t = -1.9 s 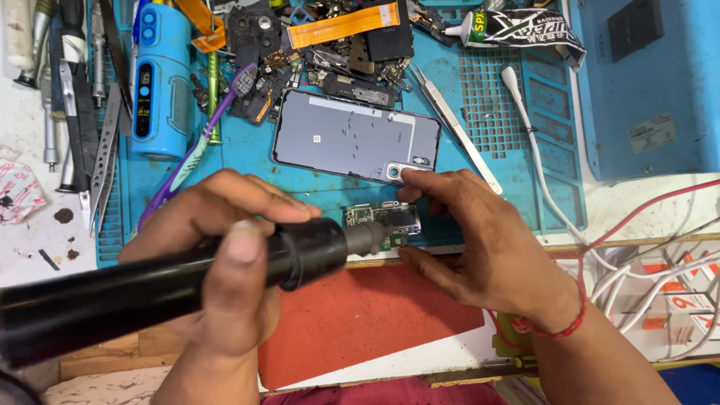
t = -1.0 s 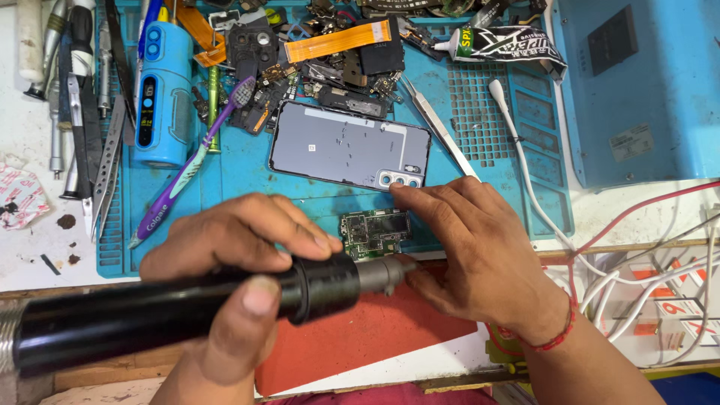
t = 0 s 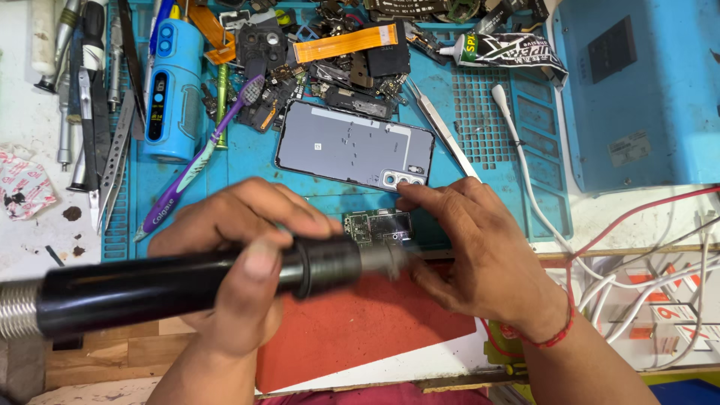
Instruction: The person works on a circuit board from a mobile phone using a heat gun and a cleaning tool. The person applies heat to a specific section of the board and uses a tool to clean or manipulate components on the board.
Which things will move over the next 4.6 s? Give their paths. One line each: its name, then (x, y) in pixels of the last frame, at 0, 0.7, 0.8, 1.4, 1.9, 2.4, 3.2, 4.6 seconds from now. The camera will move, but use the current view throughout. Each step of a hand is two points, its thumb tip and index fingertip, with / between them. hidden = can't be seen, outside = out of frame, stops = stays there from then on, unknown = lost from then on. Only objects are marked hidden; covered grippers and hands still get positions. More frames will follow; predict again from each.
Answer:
black heat gun: (214, 281) (222, 275) (225, 289) (205, 297) (214, 277) (210, 286) (200, 274) (219, 259)
left hand: (274, 242)/(276, 244) (273, 237)/(276, 246) (281, 253)/(284, 257) (263, 253)/(266, 257) (273, 244)/(268, 254) (280, 249)/(277, 249) (260, 227)/(269, 244) (300, 218)/(296, 227)
right hand: (411, 263)/(406, 187) (409, 260)/(403, 191) (411, 270)/(404, 189) (407, 260)/(404, 195) (408, 259)/(406, 193) (408, 260)/(405, 191) (407, 258)/(405, 188) (408, 264)/(403, 203)

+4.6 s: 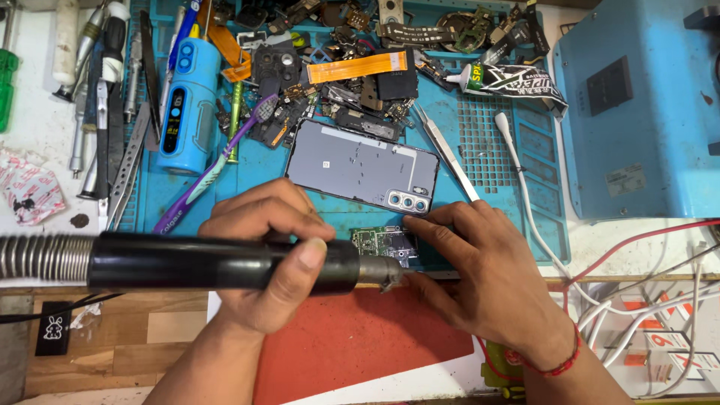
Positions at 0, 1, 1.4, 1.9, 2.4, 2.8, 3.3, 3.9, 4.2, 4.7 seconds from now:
black heat gun: (234, 264) (239, 250) (221, 247) (222, 264) (234, 254) (244, 264) (239, 270) (238, 276) (241, 260) (236, 249)
left hand: (313, 229)/(307, 237) (320, 216)/(309, 218) (297, 218)/(295, 233) (297, 227)/(295, 236) (313, 222)/(305, 226) (322, 229)/(313, 230) (322, 229)/(311, 230) (320, 239)/(312, 232) (320, 228)/(311, 233) (315, 218)/(307, 220)
right hand: (411, 277)/(408, 219) (411, 273)/(408, 221) (418, 279)/(415, 225) (415, 280)/(414, 230) (416, 281)/(413, 229) (419, 282)/(417, 228) (429, 269)/(419, 225) stops

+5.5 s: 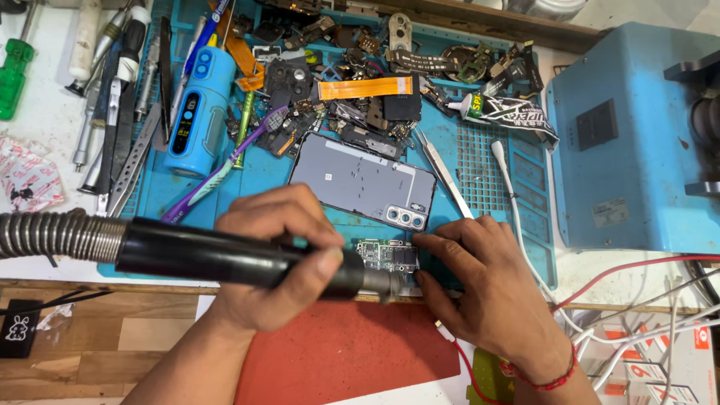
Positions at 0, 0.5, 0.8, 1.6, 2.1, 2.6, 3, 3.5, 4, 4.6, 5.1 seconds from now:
black heat gun: (248, 262) (250, 265) (254, 260) (238, 251) (245, 271) (242, 268) (243, 263) (239, 259) (237, 266) (241, 255) (241, 258)

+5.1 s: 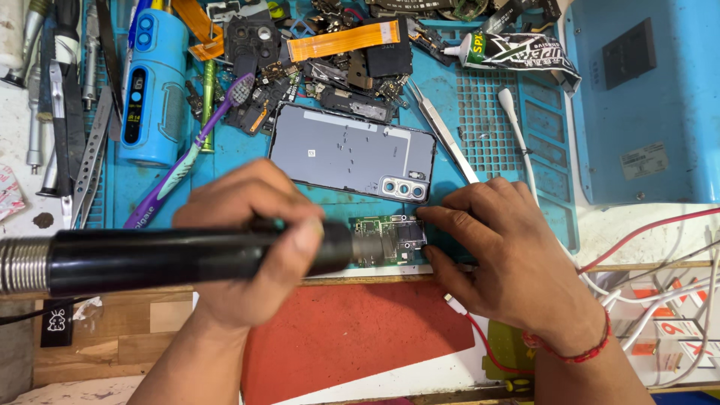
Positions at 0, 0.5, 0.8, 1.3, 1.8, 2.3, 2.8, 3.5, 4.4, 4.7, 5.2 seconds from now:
black heat gun: (212, 255) (213, 256) (210, 252) (221, 253) (210, 249) (210, 259) (201, 244) (205, 257) (189, 240) (202, 250) (245, 267)
left hand: (320, 231)/(311, 221) (316, 227)/(307, 217) (311, 212)/(300, 206) (325, 220)/(310, 207) (318, 226)/(311, 210) (320, 224)/(305, 216) (294, 214)/(290, 221) (306, 223)/(296, 220) (284, 211)/(278, 209) (282, 221)/(284, 214) (304, 235)/(296, 229)
right hand: (433, 253)/(424, 213) (433, 253)/(424, 214) (430, 254)/(422, 213) (431, 251)/(422, 212) (433, 253)/(424, 211) (422, 270)/(421, 211) (422, 271)/(419, 214) (428, 272)/(426, 218) (430, 267)/(423, 211) stops

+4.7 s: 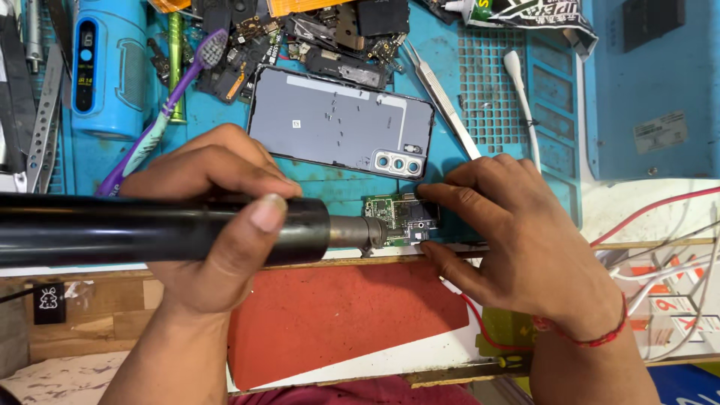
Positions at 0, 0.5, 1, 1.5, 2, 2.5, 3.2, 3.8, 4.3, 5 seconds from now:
black heat gun: (174, 231) (225, 251) (201, 249) (195, 257) (209, 249) (200, 245) (195, 239) (198, 254) (211, 243) (216, 250)
left hand: (267, 198)/(271, 190) (292, 214)/(285, 207) (299, 219)/(291, 211) (311, 217)/(302, 204) (326, 206)/(312, 194) (315, 212)/(301, 189) (309, 213)/(297, 200) (305, 223)/(299, 199) (312, 216)/(302, 198) (321, 217)/(307, 198)
right hand: (432, 250)/(425, 189) (434, 247)/(430, 187) (434, 246)/(435, 185) (429, 248)/(428, 189) (429, 251)/(428, 191) (440, 247)/(434, 191) (442, 238)/(434, 191) stops

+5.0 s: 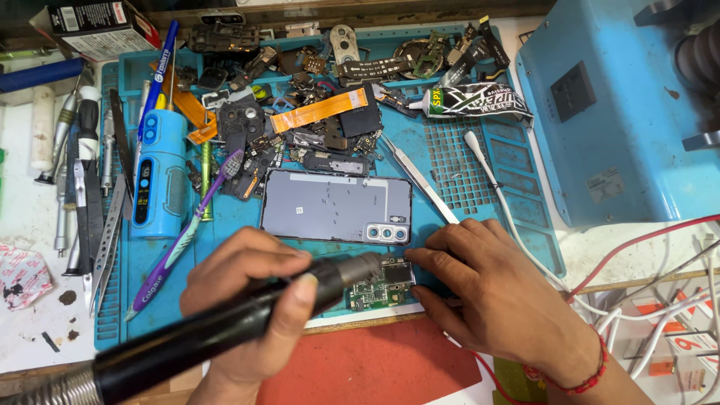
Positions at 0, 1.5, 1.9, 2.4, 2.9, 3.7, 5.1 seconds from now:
black heat gun: (231, 324) (208, 328) (221, 319) (210, 319) (203, 327) (216, 323) (200, 320)
left hand: (312, 287)/(301, 272) (290, 285)/(287, 274) (303, 297)/(297, 285) (298, 290)/(293, 275) (293, 303)/(293, 284) (297, 286)/(291, 270) (279, 280)/(276, 273)

